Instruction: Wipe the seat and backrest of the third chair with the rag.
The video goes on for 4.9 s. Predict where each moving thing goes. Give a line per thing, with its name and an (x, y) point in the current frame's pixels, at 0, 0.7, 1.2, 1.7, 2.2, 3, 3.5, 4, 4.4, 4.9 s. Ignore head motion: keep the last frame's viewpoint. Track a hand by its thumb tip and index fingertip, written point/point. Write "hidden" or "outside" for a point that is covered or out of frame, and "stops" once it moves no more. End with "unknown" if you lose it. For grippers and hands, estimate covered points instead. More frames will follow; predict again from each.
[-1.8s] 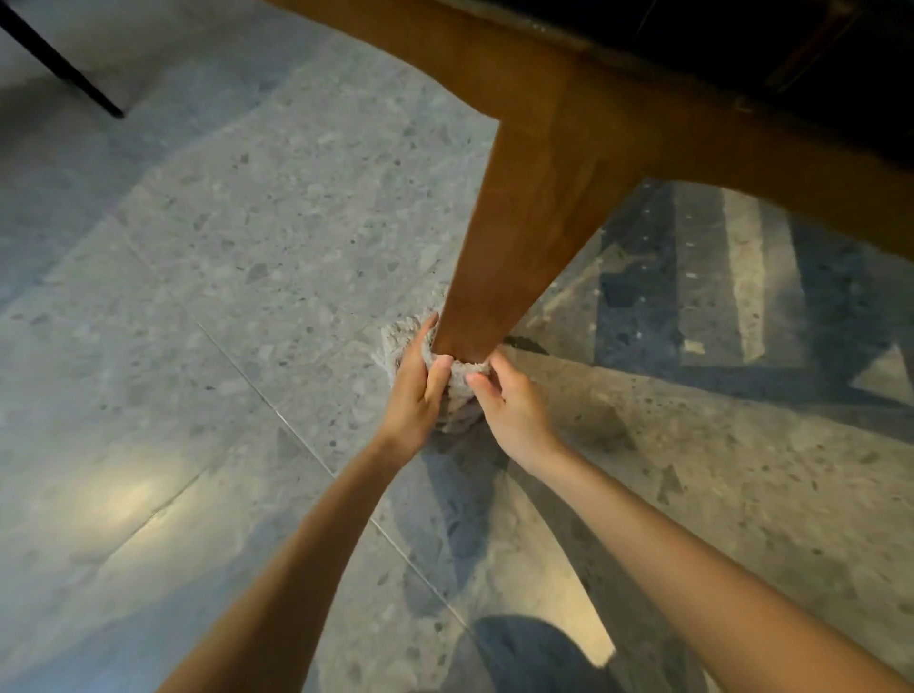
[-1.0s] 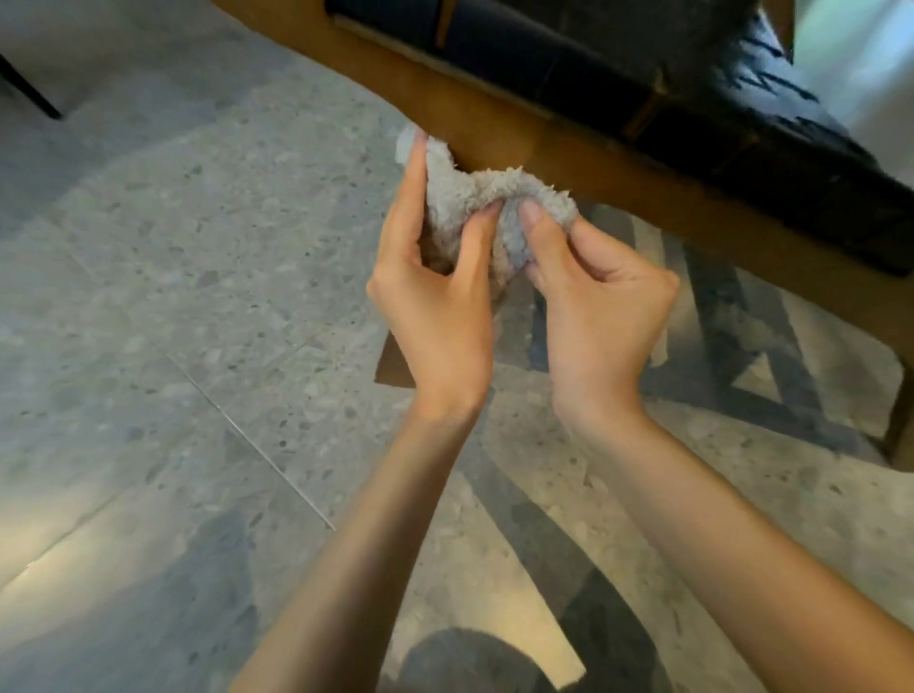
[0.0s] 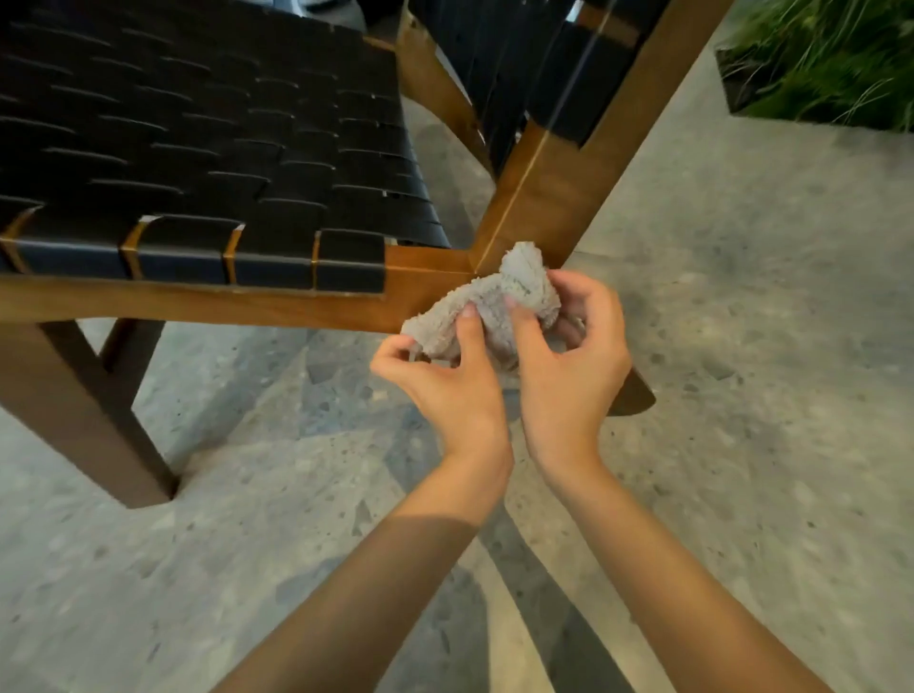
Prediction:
gray cleaning rag: (488, 303) (527, 319) (595, 372) (612, 385) (518, 317) (519, 395) (367, 439) (272, 352) hidden hidden
left hand: (471, 311)/(425, 331) (519, 330)/(474, 333) (596, 380)/(571, 355) (605, 394)/(594, 383) (504, 333)/(500, 318) (491, 367)/(485, 357) (333, 398)/(329, 380) (257, 359)/(261, 334) unknown
right hand: (517, 291)/(549, 268) (565, 296)/(572, 257) (626, 371)/(609, 333) (631, 379)/(619, 346) (544, 303)/(567, 253) (547, 362)/(554, 324) (384, 396)/(381, 358) (283, 345)/(254, 301) unknown

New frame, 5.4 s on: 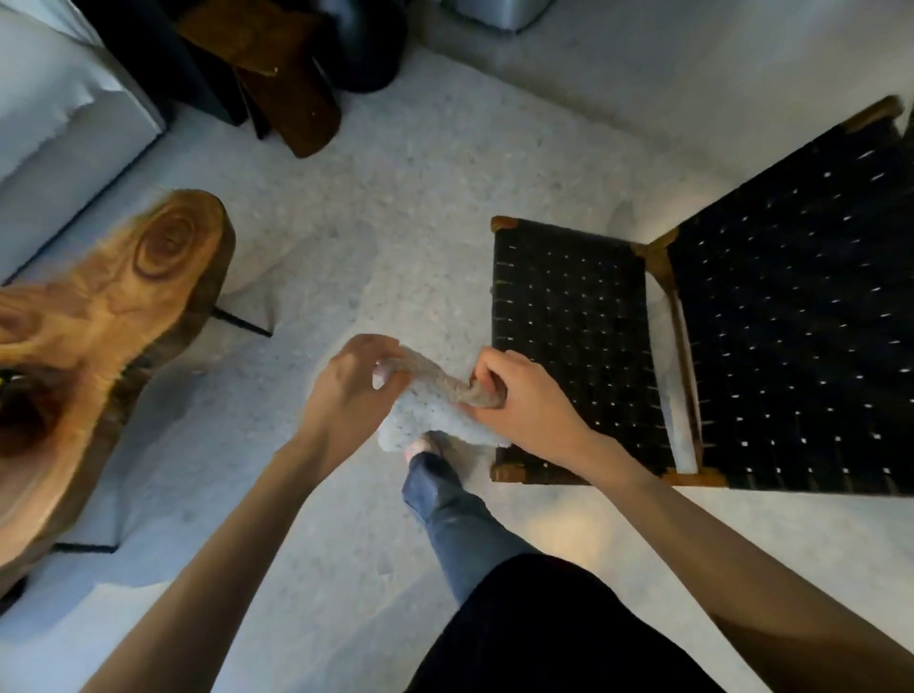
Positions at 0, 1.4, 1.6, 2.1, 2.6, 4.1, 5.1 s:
gray cleaning rag: (431, 400) (370, 396) (389, 436) (446, 457) (493, 468) (530, 477) (510, 474)
left hand: (402, 366)/(400, 347) (381, 347)/(397, 346) (407, 390)/(415, 387) (457, 439)/(455, 435) (495, 456)/(494, 451) (526, 468)/(543, 466) (502, 472)/(511, 474)
right hand: (452, 404)/(483, 397) (372, 452)/(380, 453) (394, 484)/(399, 486) (457, 496)/(461, 497) (501, 493)/(504, 496) (523, 478)/(541, 482) (508, 476)/(528, 480)

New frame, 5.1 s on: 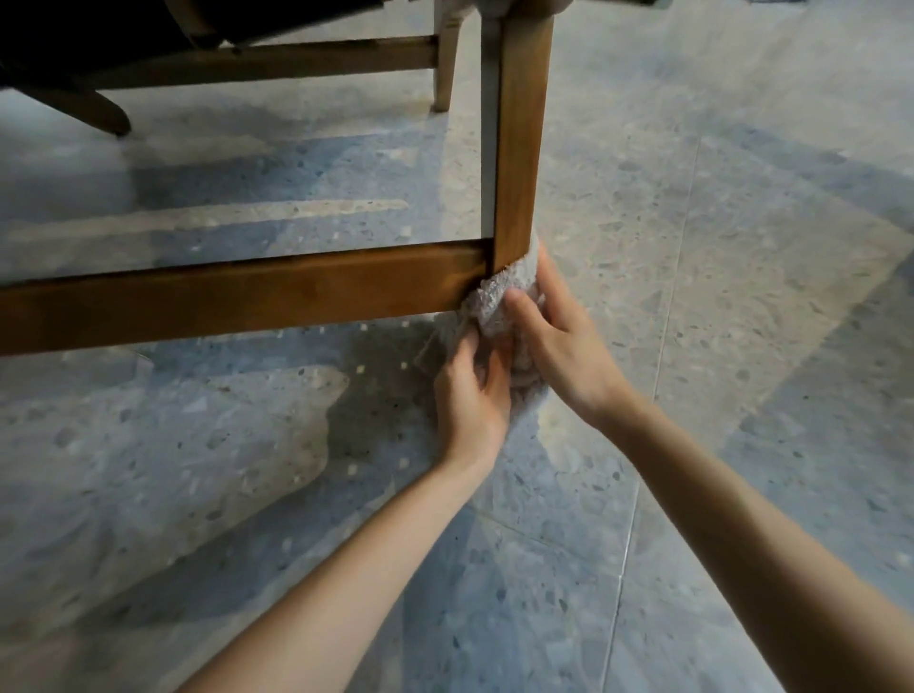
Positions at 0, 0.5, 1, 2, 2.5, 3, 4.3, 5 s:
gray cleaning rag: (500, 307) (487, 394) (426, 259) (323, 277) (338, 285) (342, 284) outside outside
left hand: (494, 342)/(495, 321) (480, 400)/(484, 380) (385, 257)/(374, 175) (242, 232)/(243, 180) (342, 342)/(313, 232) (347, 316)/(332, 229) outside outside
right hand: (509, 292)/(511, 227) (510, 375)/(505, 371) (458, 255)/(473, 221) (439, 227)/(451, 222) (374, 328)/(363, 222) (416, 312)/(387, 207) outside outside

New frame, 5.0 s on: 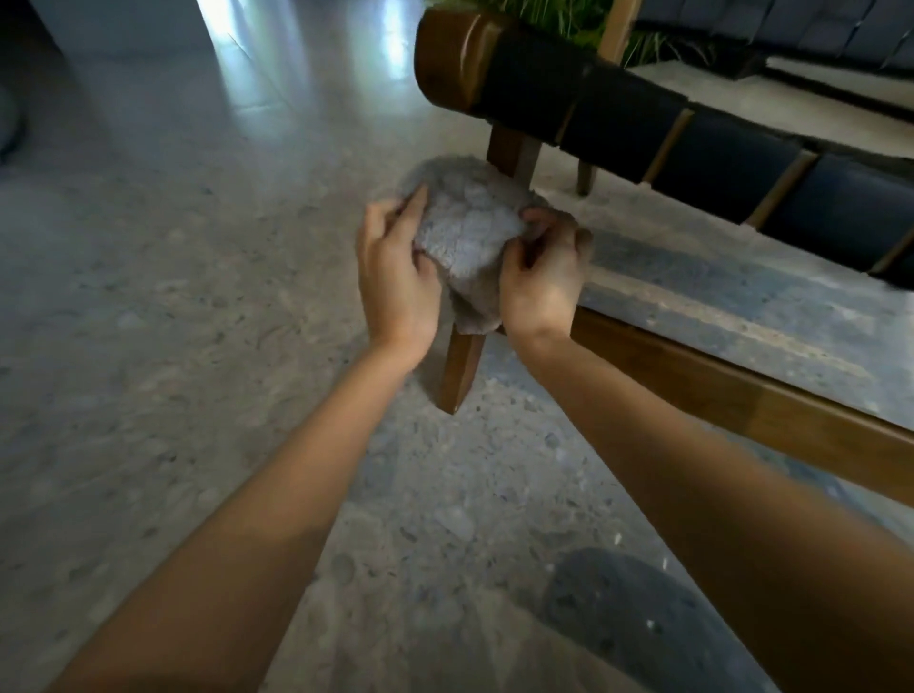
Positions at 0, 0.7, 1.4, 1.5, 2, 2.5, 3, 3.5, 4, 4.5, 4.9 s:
gray cleaning rag: (468, 229) (488, 234) (464, 351) (465, 359) (472, 327) (479, 388) (789, 490) outside outside hidden hidden
left hand: (411, 249)/(420, 185) (475, 267)/(473, 223) (453, 359)/(453, 325) (452, 363)/(455, 332) (461, 331)/(457, 298) (468, 396)/(471, 370) (783, 457)/(756, 397) outside outside unknown
right hand: (518, 237)/(528, 215) (495, 256)/(508, 212) (483, 365)/(487, 339) (479, 373)/(490, 353) (467, 365)/(471, 333) (476, 425)/(482, 390) (779, 513)/(796, 439) outside outside unknown

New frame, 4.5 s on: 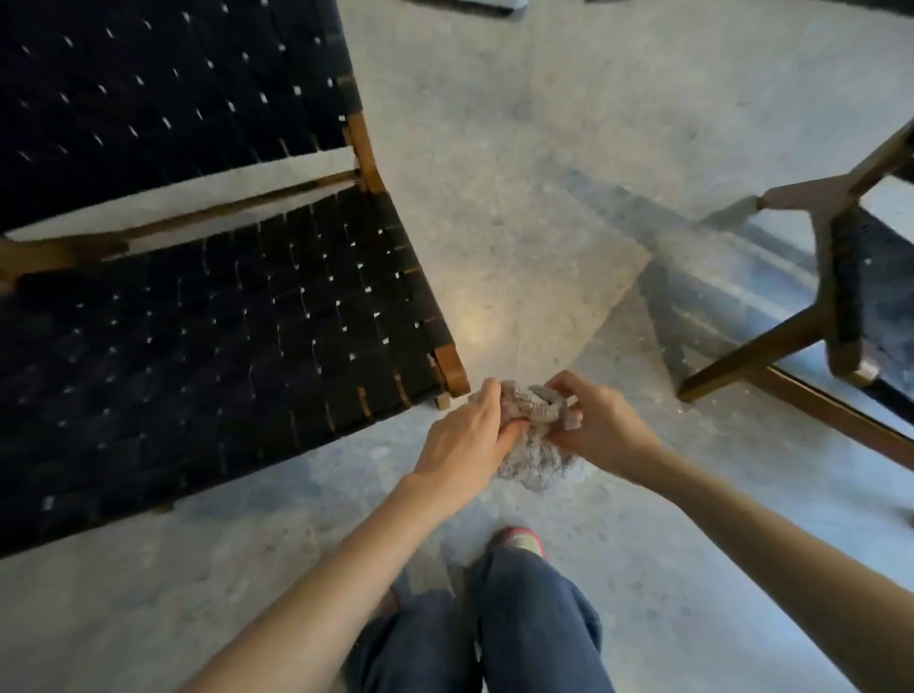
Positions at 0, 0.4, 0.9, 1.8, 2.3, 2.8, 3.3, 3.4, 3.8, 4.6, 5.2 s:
gray cleaning rag: (534, 429) outside hidden outside outside outside outside outside outside outside outside
left hand: (526, 417)/(505, 392) outside unknown
right hand: (543, 436)/(543, 397) outside unknown

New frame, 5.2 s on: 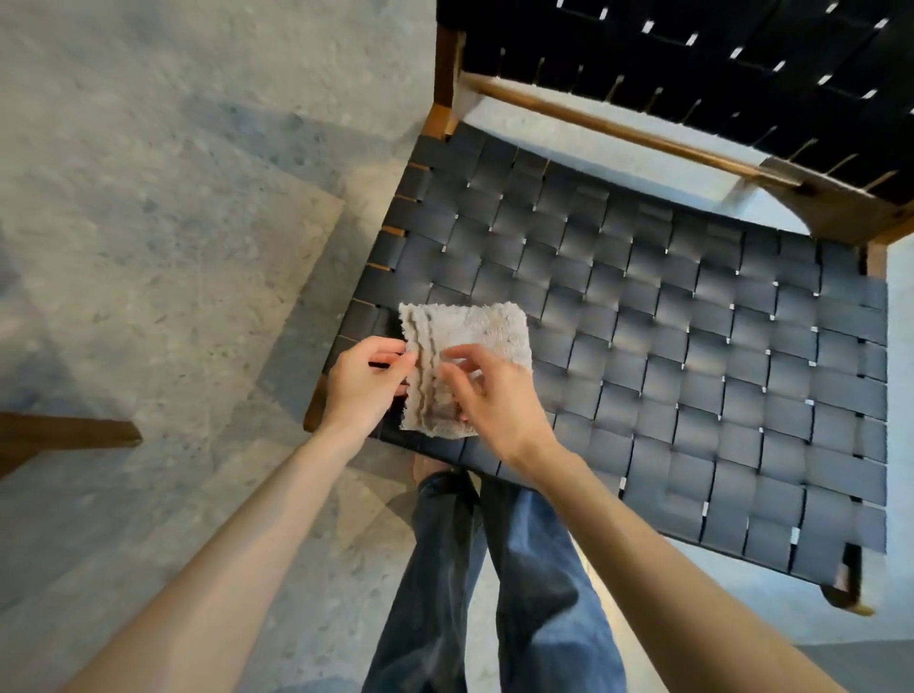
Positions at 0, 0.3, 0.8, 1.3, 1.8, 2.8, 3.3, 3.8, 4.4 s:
gray cleaning rag: (464, 360) (462, 369) (462, 295) (461, 174) (471, 177) (390, 362) (467, 309) (516, 175) (517, 230)
left hand: (409, 349)/(408, 347) (338, 338)/(351, 330) (356, 256)/(360, 229) (398, 222)/(396, 185) (399, 218)/(400, 181) (385, 220)/(391, 192) (423, 196)/(431, 163) (447, 176)/(449, 130) (450, 186)/(460, 149)
right hand: (445, 366)/(445, 354) (403, 391)/(418, 325) (421, 297)/(423, 251) (432, 142)/(449, 113) (438, 138)/(465, 117) (349, 342)/(352, 287) (433, 276)/(437, 237) (482, 144)/(501, 119) (485, 208)/(505, 174)

